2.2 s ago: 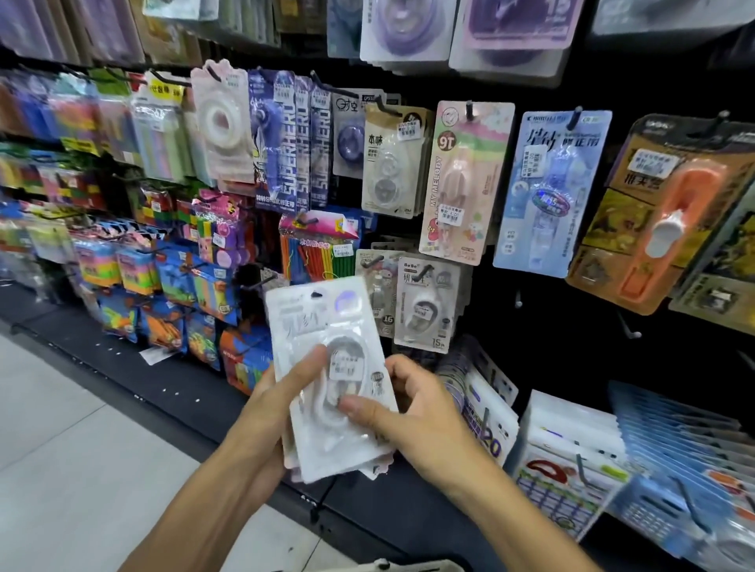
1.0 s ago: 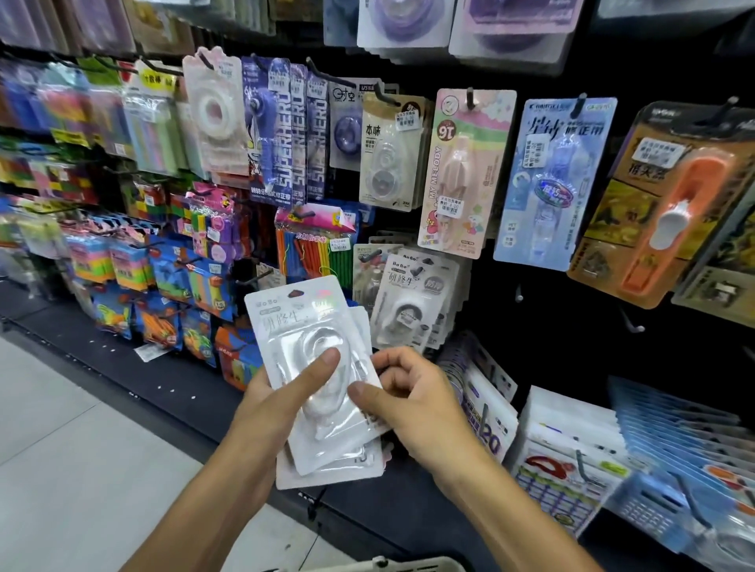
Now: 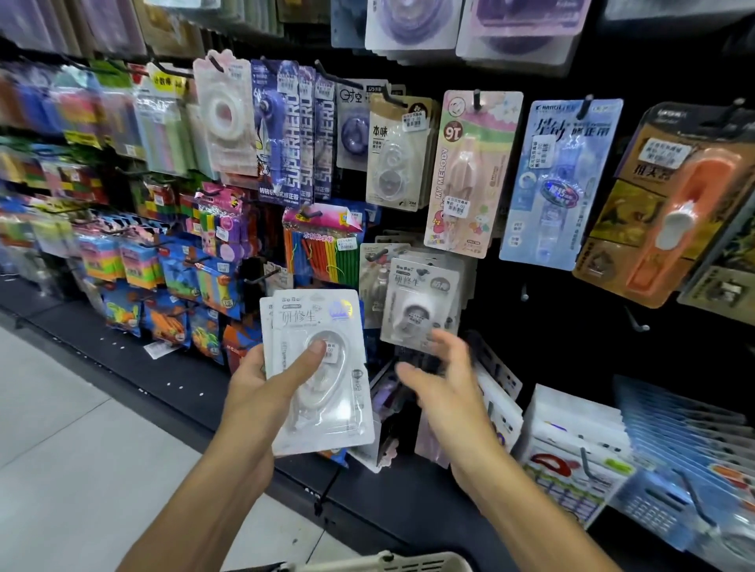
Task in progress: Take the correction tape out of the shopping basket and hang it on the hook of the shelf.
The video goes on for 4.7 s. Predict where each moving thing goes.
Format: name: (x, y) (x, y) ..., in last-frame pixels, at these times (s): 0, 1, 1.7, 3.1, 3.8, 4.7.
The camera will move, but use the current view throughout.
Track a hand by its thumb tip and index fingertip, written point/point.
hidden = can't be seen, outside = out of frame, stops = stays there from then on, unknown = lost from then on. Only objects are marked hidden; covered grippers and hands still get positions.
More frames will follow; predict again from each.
white correction tape pack: (321, 370) (418, 312) hidden hidden (426, 308) hidden
white correction tape pack: hidden (315, 370) (416, 327) (423, 321) (518, 315) (518, 315)
left hand: (323, 351)/(310, 336) (293, 345)/(309, 333) (312, 338)/(319, 331) (330, 409)/(333, 393) (374, 438)/(356, 357) outside
right hand: (391, 368)/(415, 334) (412, 362)/(424, 321) (440, 351)/(436, 329) (459, 381)/(456, 349) (515, 406)/(550, 359) outside

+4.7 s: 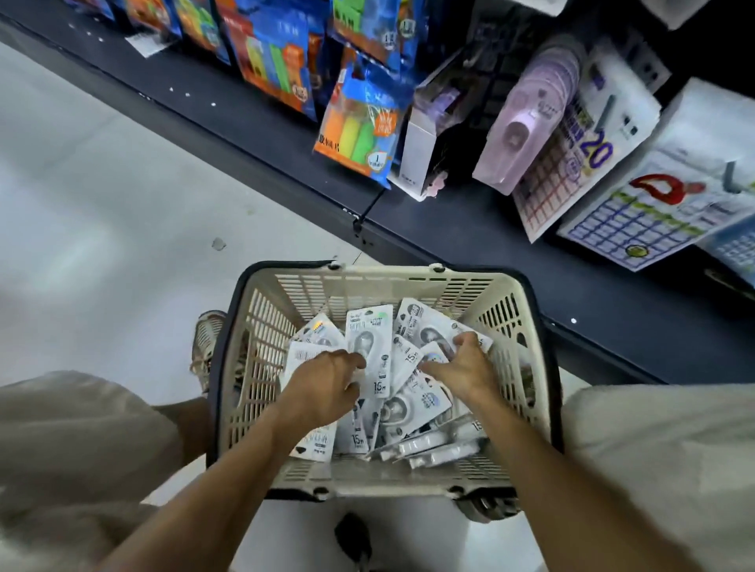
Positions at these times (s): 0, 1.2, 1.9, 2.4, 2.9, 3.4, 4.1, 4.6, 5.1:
stack of white correction tape packs: hidden (394, 301) (352, 321) (340, 327) (358, 326) (390, 362) (319, 332) (336, 261) (278, 274)
left hand: (352, 379)/(359, 363) (406, 326)/(388, 299) (372, 337)/(348, 304) (360, 339)/(334, 306) (374, 345)/(351, 309) (390, 345)/(398, 327) (335, 311)/(329, 298) (348, 290)/(348, 265) (304, 292)/(285, 267)
right hand: (414, 372)/(442, 346) (417, 266)/(389, 280) (471, 407)/(454, 377) (467, 407)/(455, 380) (442, 346)/(428, 330) (416, 284)/(430, 249) (393, 337)/(389, 351) (418, 292)/(354, 292) (379, 360)/(397, 355)

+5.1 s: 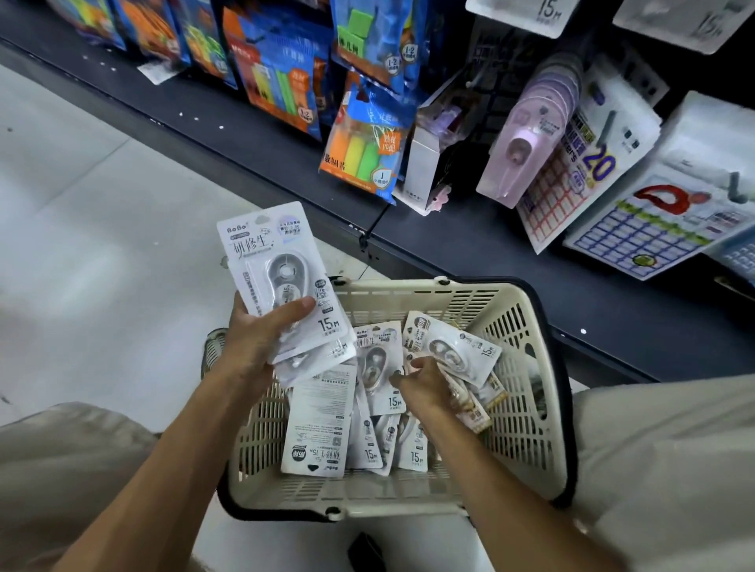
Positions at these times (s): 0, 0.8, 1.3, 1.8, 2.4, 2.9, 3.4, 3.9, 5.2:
stack of white correction tape packs: (288, 292) (510, 68) outside outside outside outside outside outside outside
white correction tape pack: (379, 366) (530, 281) outside outside hidden hidden hidden hidden hidden
left hand: (314, 310)/(294, 285) (579, 121)/(485, 32) outside outside outside outside outside outside outside
right hand: (388, 376)/(406, 369) (545, 267)/(570, 257) outside outside outside outside outside outside outside

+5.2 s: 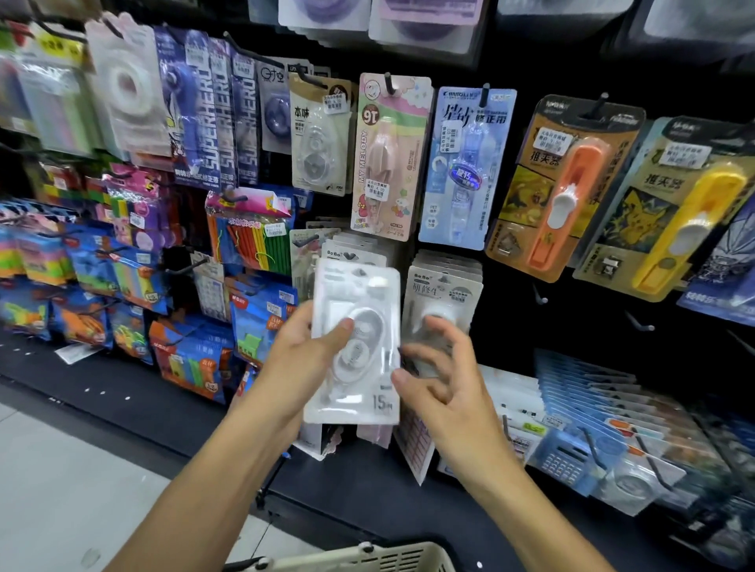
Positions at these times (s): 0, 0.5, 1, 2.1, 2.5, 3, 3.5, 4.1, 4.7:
left hand: (350, 321)/(353, 304) (348, 348)/(334, 302) (352, 365)/(335, 315) outside outside outside outside outside outside
right hand: (391, 374)/(418, 320) (442, 329)/(462, 293) (443, 330)/(462, 297) outside outside outside outside outside outside

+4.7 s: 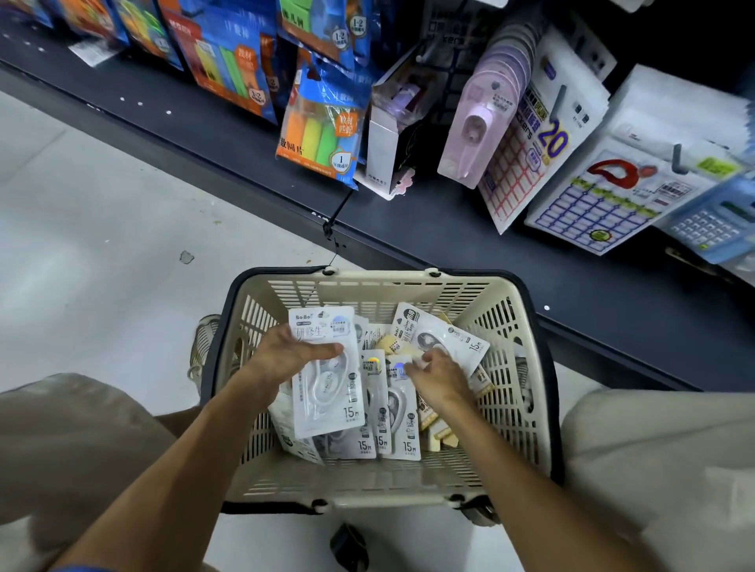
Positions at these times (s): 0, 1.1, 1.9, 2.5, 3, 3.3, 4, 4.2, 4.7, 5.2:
stack of white correction tape packs: (327, 370) (306, 292) (456, 72) outside (528, 24) outside outside outside outside outside
white correction tape pack: hidden (431, 382) (684, 125) outside outside outside outside outside hidden hidden
left hand: (342, 353)/(328, 341) (269, 270)/(296, 264) outside/(457, 0) outside outside outside outside outside outside outside
right hand: (398, 366)/(409, 365) (433, 345)/(421, 320) (566, 18)/outside outside outside outside outside outside outside outside

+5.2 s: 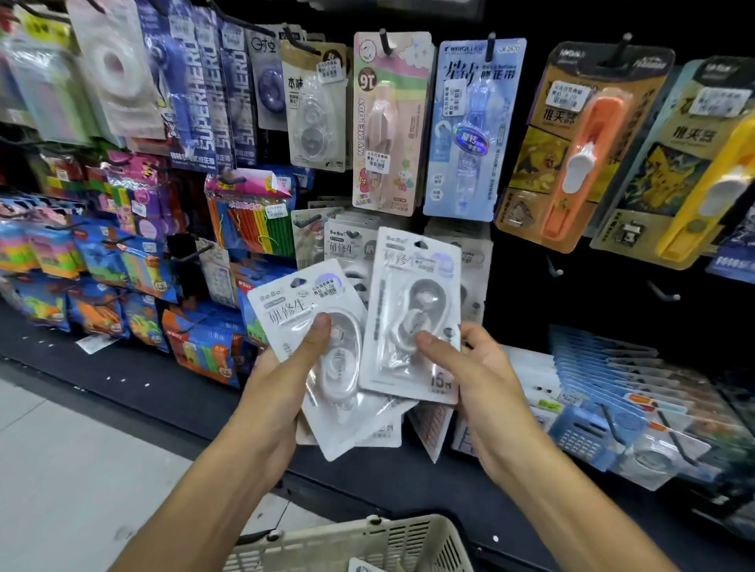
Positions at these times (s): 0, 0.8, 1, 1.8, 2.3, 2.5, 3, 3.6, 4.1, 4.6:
stack of white correction tape packs: (330, 360) (339, 365) (347, 349) hidden hidden hidden hidden hidden hidden hidden
white correction tape pack: (412, 316) (444, 287) (444, 287) hidden hidden hidden hidden hidden hidden hidden
white correction tape pack: hidden hidden hidden (320, 333) (449, 304) (450, 308) (447, 297) (461, 276) hidden hidden
left hand: (327, 317)/(340, 314) (349, 341)/(329, 315) (332, 324)/(331, 299) (319, 328)/(311, 297) (330, 324)/(314, 290) (301, 313)/(272, 276) (313, 332)/(285, 284) (315, 466)/(315, 414) outside outside
right hand: (419, 338)/(428, 325) (374, 387)/(396, 343) (386, 364)/(407, 336) (435, 350)/(454, 319) (446, 313)/(475, 283) (461, 311)/(479, 286) (447, 301)/(468, 269) (410, 442)/(414, 414) outside outside

